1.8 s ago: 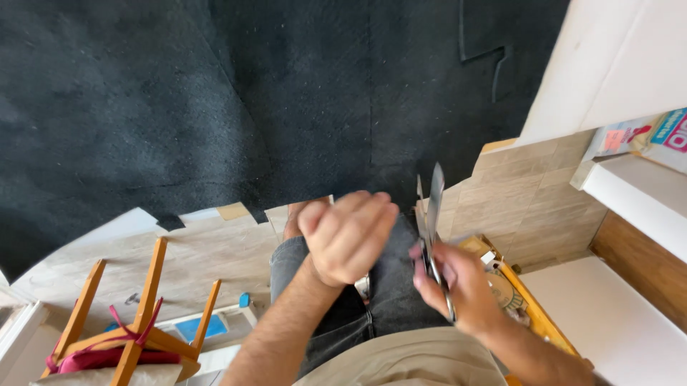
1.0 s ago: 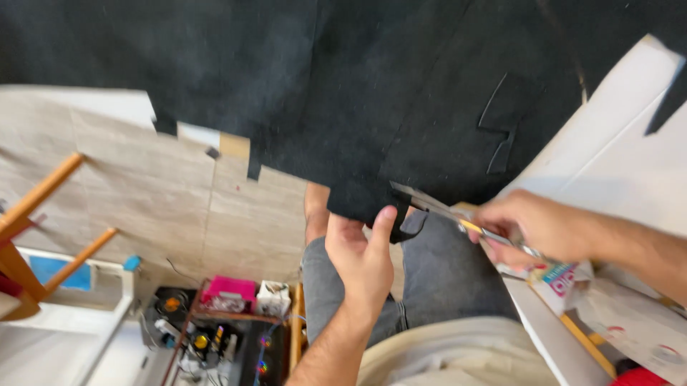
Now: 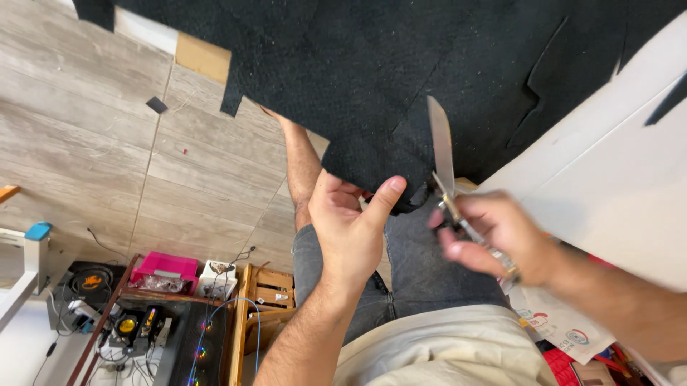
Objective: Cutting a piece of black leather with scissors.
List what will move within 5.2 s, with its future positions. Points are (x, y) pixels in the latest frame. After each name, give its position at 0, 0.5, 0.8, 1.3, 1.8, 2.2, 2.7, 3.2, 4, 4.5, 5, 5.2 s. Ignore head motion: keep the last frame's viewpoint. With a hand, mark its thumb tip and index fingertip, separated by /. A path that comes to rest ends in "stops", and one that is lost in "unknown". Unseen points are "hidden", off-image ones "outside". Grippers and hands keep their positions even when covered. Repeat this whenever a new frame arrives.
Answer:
large metal scissors: (448, 202) (440, 214) (442, 215) (448, 209) (488, 216) (504, 220) (505, 227) (498, 219) (483, 214) (475, 207) (424, 213) (420, 253)
large black leather sheet: (376, 64) (386, 62) (390, 73) (387, 68) (413, 80) (442, 95) (446, 99) (448, 100) (450, 101) (471, 46) outside outside
left hand: (402, 186)/(374, 167) (417, 192)/(389, 178) (422, 189)/(392, 191) (423, 196)/(399, 169) (429, 205)/(410, 182) (434, 207)/(413, 185) (432, 211)/(411, 188) (433, 209)/(412, 189) (434, 218)/(415, 189) (403, 222)/(376, 173) (411, 203)/(424, 191) (435, 211)/(432, 206)
right hand: (449, 252)/(434, 233) (412, 249)/(399, 222) (417, 247)/(402, 227) (428, 254)/(417, 226) (500, 262)/(487, 247) (523, 269)/(516, 252) (525, 274)/(512, 255) (518, 262)/(510, 247) (498, 255)/(487, 228) (493, 252)/(480, 225) (429, 263)/(420, 246) (406, 270)/(401, 258)

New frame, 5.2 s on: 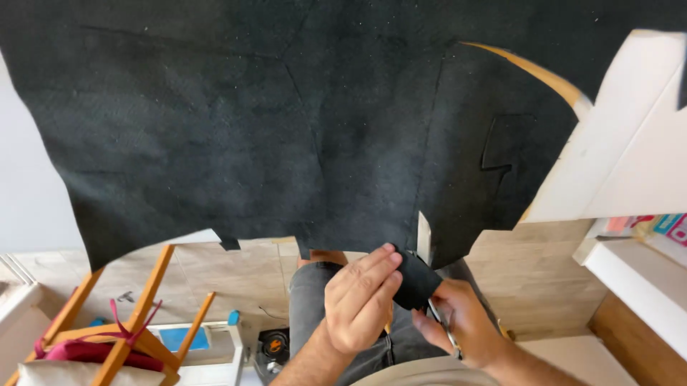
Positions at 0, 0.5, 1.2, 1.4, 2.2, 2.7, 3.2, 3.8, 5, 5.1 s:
large metal scissors: (432, 300) (412, 243) (406, 240) (411, 249) (409, 261) (417, 259) (429, 261) (442, 250) (455, 222) (455, 219)
large black leather sheet: (301, 107) (289, 133) (280, 133) (289, 128) (288, 127) (304, 124) (324, 118) (335, 109) (335, 97) (334, 98)
left hand: (401, 278)/(398, 274) (400, 279)/(398, 275) (396, 282)/(394, 281) (390, 288)/(387, 288) (388, 287)/(379, 293) (388, 292)/(380, 295) (400, 286)/(389, 287) (394, 280)/(393, 288) (388, 281)/(397, 281) (389, 280)/(395, 282)
right hand: (420, 317)/(415, 307) (406, 373)/(404, 366) outside/(389, 384) (388, 339)/(399, 335) (390, 316)/(408, 319) (400, 307)/(402, 293) (407, 306)/(410, 293) (428, 289)/(422, 280) (436, 267)/(435, 246) (436, 266)/(435, 244)

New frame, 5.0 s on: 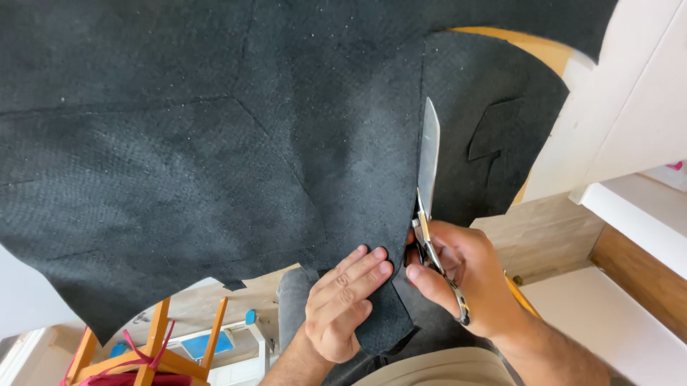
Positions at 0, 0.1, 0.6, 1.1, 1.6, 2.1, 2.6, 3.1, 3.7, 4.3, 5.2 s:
large metal scissors: (423, 223) (423, 220) (423, 209) (426, 217) (427, 206) (441, 197) (454, 185) (454, 178) (462, 156) (480, 218) (531, 84)
large black leather sheet: (274, 118) (273, 119) (272, 115) (272, 116) (273, 116) (288, 115) (299, 113) (297, 116) (301, 99) (219, 71) (219, 71)
black leather panel with curved edge: hidden hidden hidden hidden hidden hidden hidden hidden hidden (448, 112) (452, 162)
left hand: (367, 297)/(376, 297) (368, 296)/(374, 298) (367, 299)/(376, 296) (368, 302)/(372, 306) (368, 306)/(369, 311) (372, 307)/(375, 311) (377, 312)/(373, 320) (375, 319)/(367, 329) (377, 315)/(371, 324) (206, 260)/(178, 254) (454, 173)/(410, 163)
right hand: (412, 273)/(408, 252) (412, 272)/(408, 250) (415, 264)/(407, 248) (411, 265)/(410, 252) (411, 255)/(410, 249) (422, 245)/(420, 242) (435, 237)/(431, 228) (439, 230)/(431, 216) (445, 210)/(438, 204) (490, 275)/(478, 252) (600, 110)/(580, 99)

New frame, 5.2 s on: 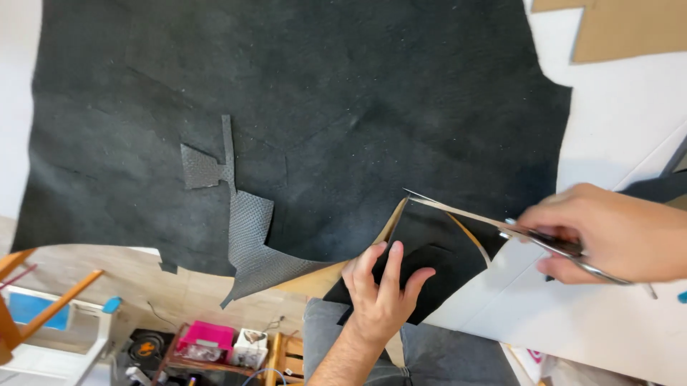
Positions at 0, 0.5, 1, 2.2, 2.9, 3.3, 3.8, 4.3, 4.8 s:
large metal scissors: (507, 226) (475, 215) (473, 215) (552, 261) (548, 271) (534, 283) (538, 283) (542, 282) (462, 308)
large black leather sheet: (301, 113) (301, 113) (301, 113) (301, 113) (301, 113) (301, 113) (301, 113) (268, 104) (155, 117)
black leather panel with curved edge: (429, 257) (438, 262) (435, 265) (425, 267) (382, 250) (417, 246) (512, 156) stops
left hand: (427, 266)/(400, 245) (429, 265)/(407, 245) (428, 266)/(406, 246) (415, 258)/(409, 251) (525, 229)/(508, 178) (397, 264)/(364, 231) (436, 233)/(413, 178) (337, 255)/(329, 229) (361, 307)/(352, 269)
right hand: (544, 270)/(533, 254) (501, 257)/(492, 241) (503, 255)/(492, 235) (565, 301)/(554, 293) (532, 283)/(536, 268) (531, 224)/(535, 202) (394, 247)/(396, 220) (397, 248)/(403, 224) (474, 300)/(447, 300)

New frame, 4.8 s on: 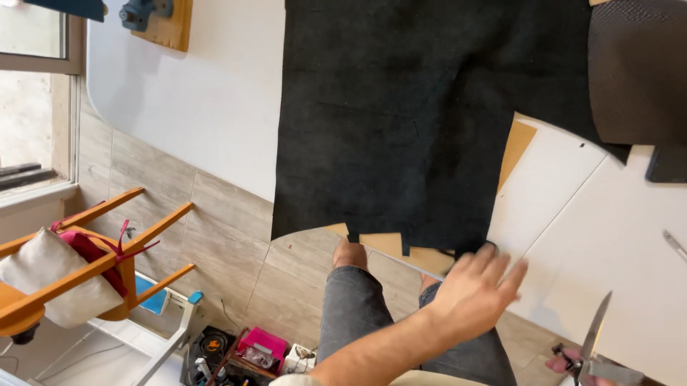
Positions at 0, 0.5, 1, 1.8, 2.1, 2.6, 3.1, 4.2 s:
large metal scissors: (582, 362) (544, 372) outside (598, 374) (613, 363) (606, 364) (631, 370) (626, 379)
large black leather sheet: (403, 96) (551, 113) (558, 162) (528, 185) (531, 194) (530, 197) (545, 198) (573, 230)
left hand: (515, 286)/(514, 249) (520, 300)/(524, 280) (575, 315)/(569, 338) (569, 318)/(549, 320) (577, 320)/(553, 325) (581, 319)/(559, 327) (588, 326)/(565, 332) (656, 373)/(668, 352)
right hand: (600, 357)/(562, 349) outside/(530, 380) outside outside outside/(587, 374) outside/(587, 384) outside/(601, 381) outside

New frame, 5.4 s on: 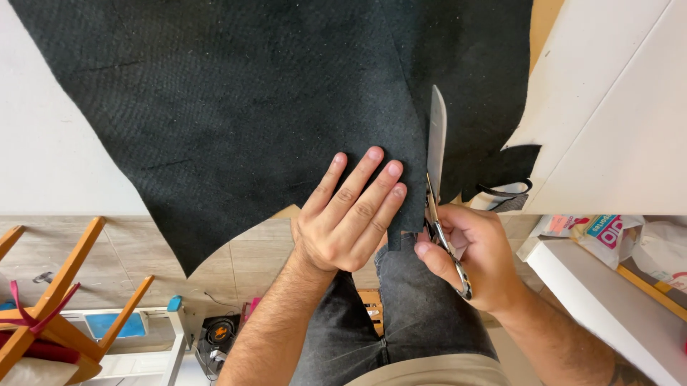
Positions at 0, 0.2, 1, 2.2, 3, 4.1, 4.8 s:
large metal scissors: (433, 209) (436, 212) (439, 216) (453, 197) (456, 182) (465, 168) (491, 159)
large black leather sheet: (295, 91) (301, 94) (304, 91) (307, 97) (305, 95) (317, 88) (338, 66)
left hand: (389, 198)/(402, 183) (390, 196)/(402, 184) (399, 201)/(409, 193) (402, 208)/(416, 196) (403, 210)/(416, 198) (406, 211)/(421, 200) (418, 205)/(432, 196)
right hand: (422, 254)/(421, 240) (423, 262)/(423, 249) (425, 256)/(423, 239) (444, 242)/(444, 227) (448, 232)/(449, 217) (452, 215)/(453, 199) (475, 217)/(470, 196)

